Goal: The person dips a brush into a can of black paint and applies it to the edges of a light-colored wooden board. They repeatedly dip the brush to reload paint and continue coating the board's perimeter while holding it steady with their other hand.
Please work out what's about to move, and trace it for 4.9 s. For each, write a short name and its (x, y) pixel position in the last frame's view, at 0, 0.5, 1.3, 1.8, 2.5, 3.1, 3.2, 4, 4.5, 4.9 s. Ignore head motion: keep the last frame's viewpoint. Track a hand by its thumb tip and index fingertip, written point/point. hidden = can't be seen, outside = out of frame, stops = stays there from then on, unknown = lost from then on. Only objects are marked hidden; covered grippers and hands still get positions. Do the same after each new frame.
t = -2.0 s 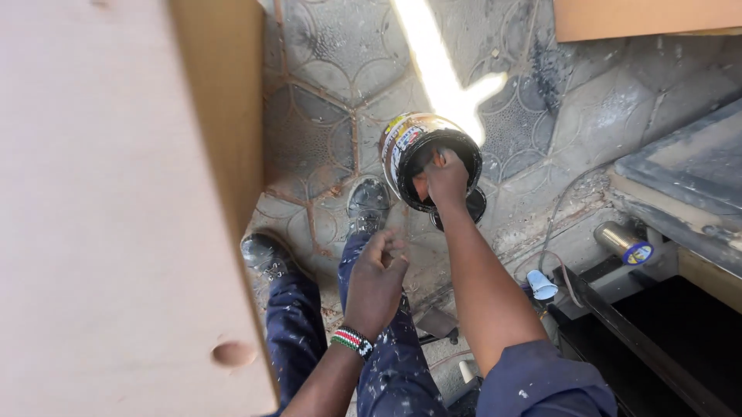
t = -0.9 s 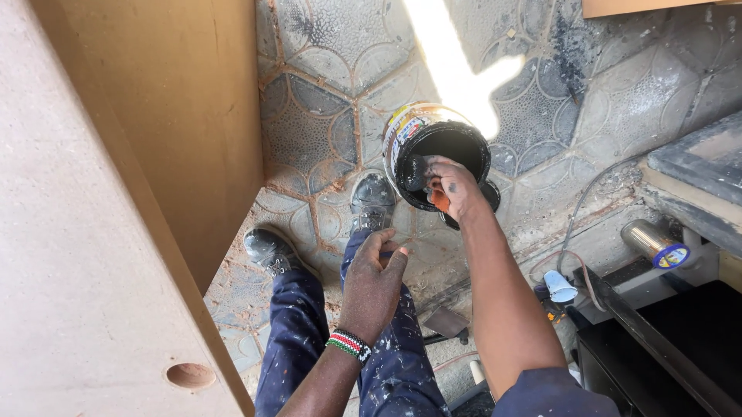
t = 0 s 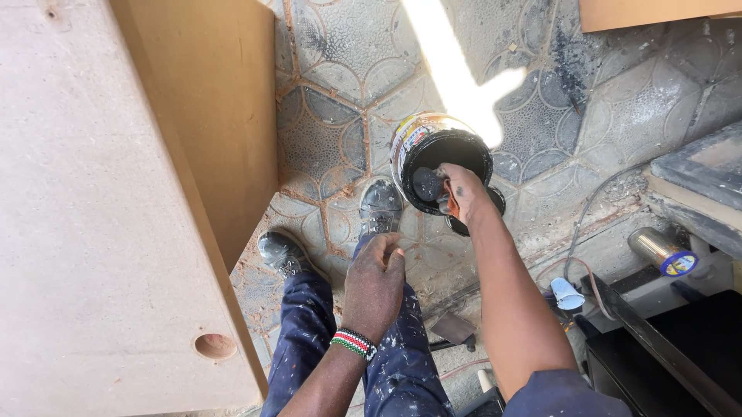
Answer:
orange cloth dauber with black paint-soaked tip: (438, 191) (423, 200) outside outside outside outside outside outside (269, 75) (308, 128)
left hand: (399, 251)/(402, 238) (409, 261)/(403, 281) (51, 31)/(40, 182) (73, 49)/(47, 189) (14, 29)/outside outside outside outside/(41, 192) outside/(36, 186) (21, 43)/(59, 211)
right hand: (435, 176)/(435, 182) (419, 183)/(402, 180) outside outside outside outside outside outside (266, 49)/(239, 50) (306, 114)/(290, 126)

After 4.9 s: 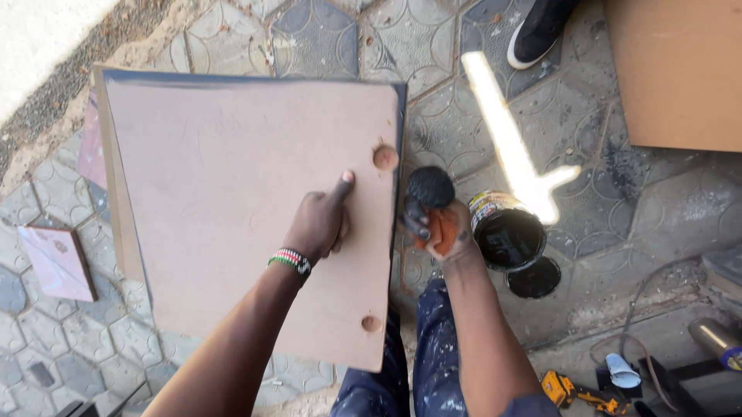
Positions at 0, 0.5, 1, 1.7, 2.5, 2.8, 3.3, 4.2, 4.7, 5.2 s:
orange cloth dauber with black paint-soaked tip: (435, 206) (424, 185) (429, 106) (415, 96) (416, 263) (407, 248) (419, 169) (415, 273) (413, 332) (421, 346)
left hand: (351, 173)/(342, 235) (373, 191)/(337, 239) (372, 193)/(334, 239) (374, 194)/(335, 242) (383, 202)/(334, 237) (379, 206)/(330, 232) (378, 206)/(349, 241) (362, 191)/(335, 244) (361, 198)/(335, 245) (367, 263)/(350, 270)
right hand: (434, 199)/(425, 204) (418, 156)/(404, 164) (427, 108)/(437, 106) (417, 102)/(420, 89) (418, 243)/(420, 226) (412, 229)/(421, 227) (415, 137)/(398, 143) (421, 144)/(427, 149) (405, 331)/(412, 329) (426, 336)/(419, 334)

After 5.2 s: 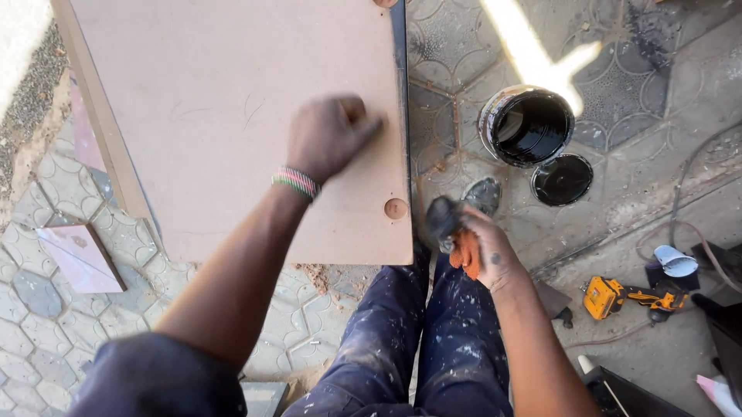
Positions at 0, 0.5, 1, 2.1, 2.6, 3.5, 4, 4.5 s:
orange cloth dauber with black paint-soaked tip: (453, 233) (429, 141) (465, 217) (525, 138) (525, 151) (432, 212) (419, 211) (413, 191)
left hand: (378, 125)/(360, 141) (392, 207)/(368, 210) (400, 178)/(373, 203) (497, 193)/(478, 176) (487, 196)/(473, 184) (303, 80)/(298, 112) (317, 73)/(304, 108) (314, 77)/(301, 110)
right hand: (457, 219)/(449, 222) (435, 131)/(422, 129) (468, 202)/(459, 200) (527, 128)/(525, 132) (525, 142)/(521, 143) (430, 212)/(436, 205) (413, 190)/(412, 182) (411, 178)/(412, 180)

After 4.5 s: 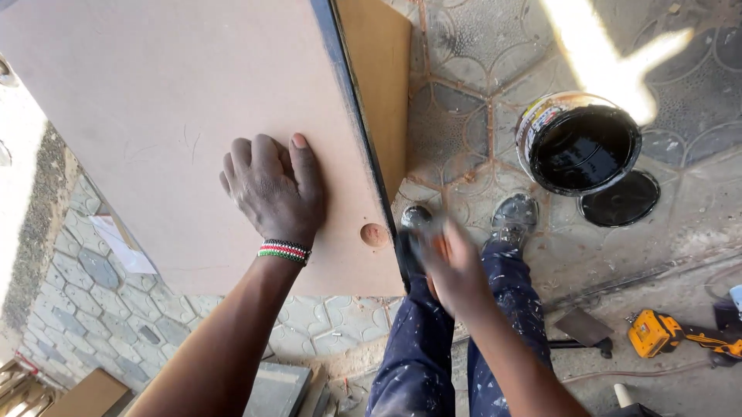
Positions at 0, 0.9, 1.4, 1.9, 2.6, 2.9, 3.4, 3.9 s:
orange cloth dauber with black paint-soaked tip: (419, 255) (399, 175) (446, 314) (433, 244) (414, 139) (443, 293) (424, 210) (453, 220)
left hand: (298, 138)/(286, 174) (295, 143)/(285, 167) (301, 141)/(290, 170) (303, 143)/(290, 168) (299, 141)/(289, 171) (299, 142)/(290, 171) (296, 139)/(288, 172) (326, 168)/(315, 193)
right hand: (416, 242)/(419, 239) (405, 168)/(408, 172) (442, 299)/(447, 296) unknown

